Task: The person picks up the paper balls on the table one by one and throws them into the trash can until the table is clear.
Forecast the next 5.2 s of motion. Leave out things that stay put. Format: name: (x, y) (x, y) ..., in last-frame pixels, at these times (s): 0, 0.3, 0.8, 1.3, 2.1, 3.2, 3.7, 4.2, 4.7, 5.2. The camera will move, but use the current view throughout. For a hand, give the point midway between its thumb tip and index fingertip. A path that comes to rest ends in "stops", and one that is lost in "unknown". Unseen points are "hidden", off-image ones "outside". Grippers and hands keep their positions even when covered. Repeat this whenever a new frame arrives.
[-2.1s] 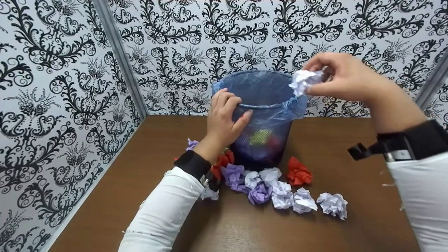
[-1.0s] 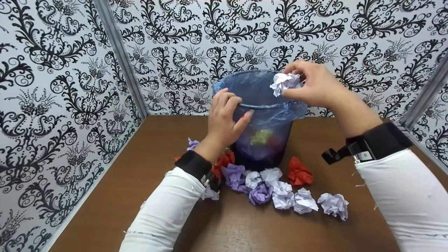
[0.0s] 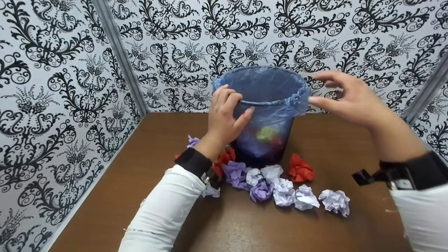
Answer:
white paper ball: (335, 202) (335, 202) (335, 202) (333, 200) (336, 196) (342, 170) (335, 107) (285, 62) (257, 49) hidden
right hand: (313, 92) (322, 132) (326, 193) (331, 203) (336, 199) (338, 174) (329, 111) (279, 64) (255, 48) (246, 50)

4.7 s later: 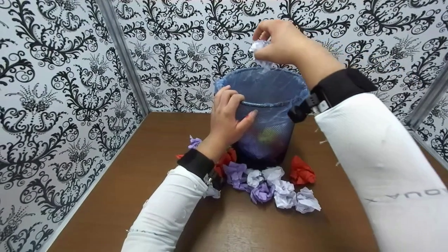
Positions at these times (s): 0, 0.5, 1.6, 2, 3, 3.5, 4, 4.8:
red paper ball: (302, 172) (302, 172) (302, 172) (302, 172) (302, 171) (302, 170) (305, 167) (347, 115)
right hand: (258, 49) (248, 51) (309, 112) (298, 154) (302, 178) (306, 176) (307, 173) (342, 127)

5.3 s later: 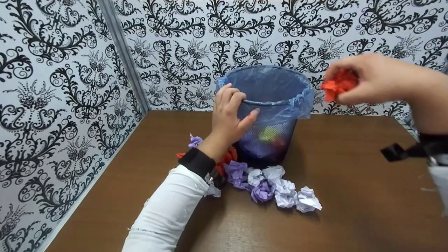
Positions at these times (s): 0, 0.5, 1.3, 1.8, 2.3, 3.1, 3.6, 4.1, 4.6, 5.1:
red paper ball: (339, 85) (281, 54) (264, 55) hidden hidden hidden hidden hidden hidden hidden
white paper ball: (308, 200) (308, 200) (308, 200) (308, 200) (308, 200) (308, 200) (306, 193) (307, 193) (308, 192) (311, 187)
right hand: (335, 98) (282, 67) (264, 65) (262, 59) (276, 86) (300, 178) (303, 200) (312, 198) (311, 196) (313, 192)

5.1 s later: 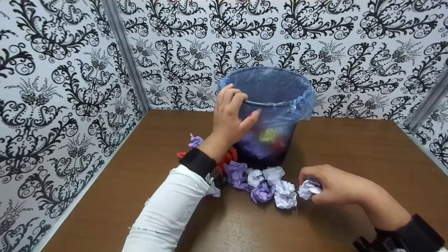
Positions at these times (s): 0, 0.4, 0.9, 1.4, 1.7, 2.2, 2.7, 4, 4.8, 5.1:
white paper ball: (309, 189) (318, 162) (315, 82) (297, 55) (294, 57) (287, 72) hidden hidden hidden hidden
right hand: (311, 194) (318, 169) (313, 92) (296, 62) (292, 64) (289, 74) (294, 76) (280, 188) (284, 200) (285, 206)

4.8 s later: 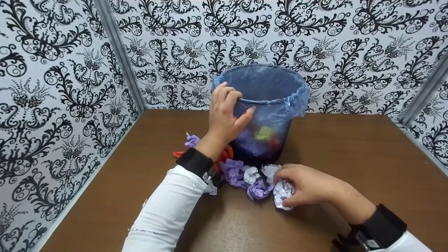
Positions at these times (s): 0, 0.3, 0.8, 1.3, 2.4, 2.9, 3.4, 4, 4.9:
white paper ball: (283, 194) (283, 196) (284, 196) (284, 195) (291, 182) (303, 139) (290, 73) (281, 66) hidden
right hand: (281, 196) (282, 202) (287, 201) (289, 200) (298, 189) (306, 147) (293, 80) (283, 76) (279, 78)

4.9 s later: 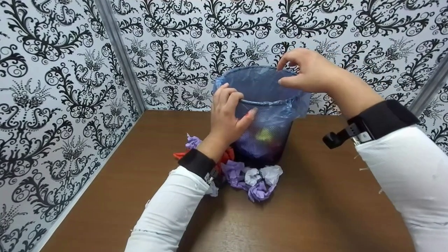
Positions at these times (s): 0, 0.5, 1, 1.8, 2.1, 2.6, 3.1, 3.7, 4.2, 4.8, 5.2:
white paper ball: (271, 174) (271, 174) (271, 174) (271, 174) (272, 173) (275, 174) (276, 174) (277, 176) (276, 171) (281, 163) (291, 127)
right hand: (280, 80) (285, 107) (275, 159) (270, 179) (272, 178) (277, 177) (279, 178) (279, 179) (278, 175) (283, 167) (291, 133)

